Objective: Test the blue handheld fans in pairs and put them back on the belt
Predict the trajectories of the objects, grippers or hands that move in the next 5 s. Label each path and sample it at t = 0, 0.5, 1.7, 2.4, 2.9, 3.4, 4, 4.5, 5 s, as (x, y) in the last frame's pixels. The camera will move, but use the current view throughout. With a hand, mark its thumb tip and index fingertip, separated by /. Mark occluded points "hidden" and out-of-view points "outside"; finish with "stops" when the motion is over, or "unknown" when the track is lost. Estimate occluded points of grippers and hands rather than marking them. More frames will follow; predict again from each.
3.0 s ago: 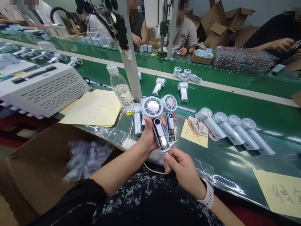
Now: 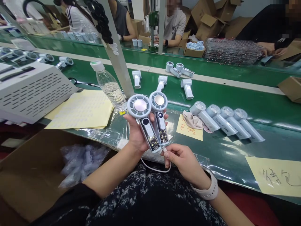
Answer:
light blue handheld fan: (145, 122) (147, 130) (149, 122) (154, 119) (152, 125) (146, 116) (161, 117) (167, 121) (167, 121)
light blue handheld fan: (160, 117) (163, 121) (164, 116) (168, 113) (167, 115) (159, 110) (200, 127) (193, 132) (193, 132)
white charging cable: (157, 170) (155, 172) (162, 168) (161, 164) (161, 165) (167, 156) (171, 150) stops
left hand: (124, 111)/(153, 122) (126, 123)/(157, 133) (130, 111)/(156, 124) (136, 111)/(161, 120) (131, 121)/(162, 131) (139, 111)/(156, 119) (168, 129)/(171, 116) (174, 134)/(174, 124) (175, 134)/(174, 123)
right hand: (162, 152)/(163, 157) (166, 145)/(166, 159) (164, 148)/(160, 159) (168, 144)/(167, 160) (171, 142)/(169, 160) (177, 137)/(176, 138) (195, 134)/(191, 129) (188, 141)/(187, 130) (190, 140)/(185, 133)

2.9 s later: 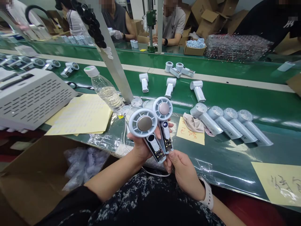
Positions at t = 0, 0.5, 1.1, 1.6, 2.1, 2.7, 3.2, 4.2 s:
light blue handheld fan: (148, 134) (141, 125) (158, 125) (166, 128) (165, 128) (168, 129) (164, 129) (174, 142)
light blue handheld fan: (164, 123) (156, 118) (204, 135) (196, 140) (195, 140) (198, 141) (198, 142) (208, 152)
white charging cable: (159, 175) (165, 166) (168, 159) stops
left hand: (125, 132)/(159, 140) (134, 120)/(153, 127) (165, 139)/(169, 122) (172, 143)/(172, 130) (173, 143)/(173, 129) (174, 137)/(171, 130) (171, 136)/(169, 129) (180, 150)/(179, 137)
right hand: (170, 150)/(168, 168) (175, 144)/(175, 145) (195, 142)/(191, 136) (188, 149)/(187, 136) (189, 149)/(185, 139) (192, 144)/(186, 140) (192, 143)/(186, 140) (207, 140)/(198, 148)

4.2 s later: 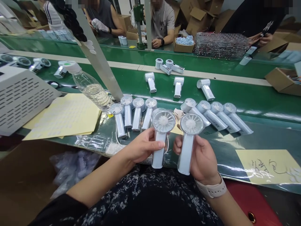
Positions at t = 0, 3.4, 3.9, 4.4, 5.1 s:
light blue handheld fan: (161, 136) (276, 125) (274, 128) stops
light blue handheld fan: (188, 141) (293, 125) (293, 133) stops
light blue handheld fan: (178, 86) (178, 86) (178, 86) (175, 76) (129, 121)
light blue handheld fan: (206, 89) (206, 89) (201, 83) (197, 79) (153, 115)
left hand: (166, 144)/(167, 132) (156, 136)/(160, 134) (155, 137)/(159, 139) (155, 139)/(159, 141) (130, 118)/(146, 120)
right hand: (193, 132)/(185, 141) (261, 122)/(272, 113) unknown

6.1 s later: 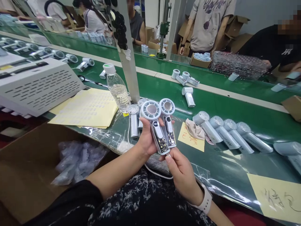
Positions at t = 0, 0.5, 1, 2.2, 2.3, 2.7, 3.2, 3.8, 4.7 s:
light blue handheld fan: (155, 126) (157, 128) (148, 121) (175, 161) (174, 163) (173, 163) (172, 149) (171, 131) (170, 131)
light blue handheld fan: (168, 121) (171, 122) (160, 118) (190, 172) (191, 173) (186, 172) (192, 127) (199, 143) (202, 146)
pale pink wiping cloth: (195, 130) (195, 130) (193, 129) (190, 141) (190, 143) (182, 141) hidden hidden hidden
white charging cable: (159, 175) (158, 173) (174, 159) stops
left hand: (141, 115)/(161, 126) (141, 125)/(164, 133) (132, 113)/(154, 123) (169, 139)/(178, 168) (170, 140)/(181, 171) (169, 139)/(178, 169) unknown
right hand: (164, 156)/(161, 163) (173, 146)/(173, 162) (191, 136)/(190, 136) (197, 139)/(180, 127) (184, 145)/(173, 127) (175, 131)/(171, 138) (187, 146)/(181, 130) (191, 151)/(189, 138) (195, 148)/(191, 143)

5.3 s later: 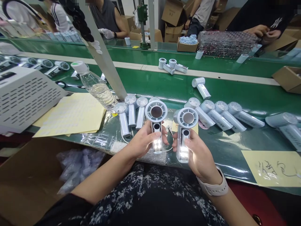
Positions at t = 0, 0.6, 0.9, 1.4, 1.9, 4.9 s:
light blue handheld fan: (157, 125) (161, 130) (166, 130) (161, 131) (170, 134) (245, 122)
light blue handheld fan: (185, 132) (186, 138) (187, 136) (192, 140) (195, 138) (257, 110)
left hand: (163, 133)/(164, 128) (159, 125)/(162, 125) (161, 130)/(162, 124) (158, 126)/(167, 135) (168, 141)/(173, 125) (96, 108)/(91, 115)
right hand: (183, 135)/(180, 133) (195, 129)/(178, 135) (194, 129)/(182, 129) (199, 131)/(187, 137) (201, 128)/(194, 119) (238, 111)/(231, 111)

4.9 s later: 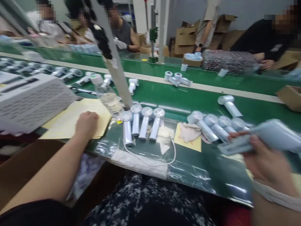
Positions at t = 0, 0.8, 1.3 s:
light blue handheld fan: (252, 141) (202, 150) (193, 148)
light blue handheld fan: (263, 131) (219, 139) hidden
left hand: (106, 115)/(100, 120) (187, 164)/(183, 165) (192, 160)/(190, 140)
right hand: (243, 129)/(236, 129) (208, 145)/(196, 138) (198, 145)/(180, 137)

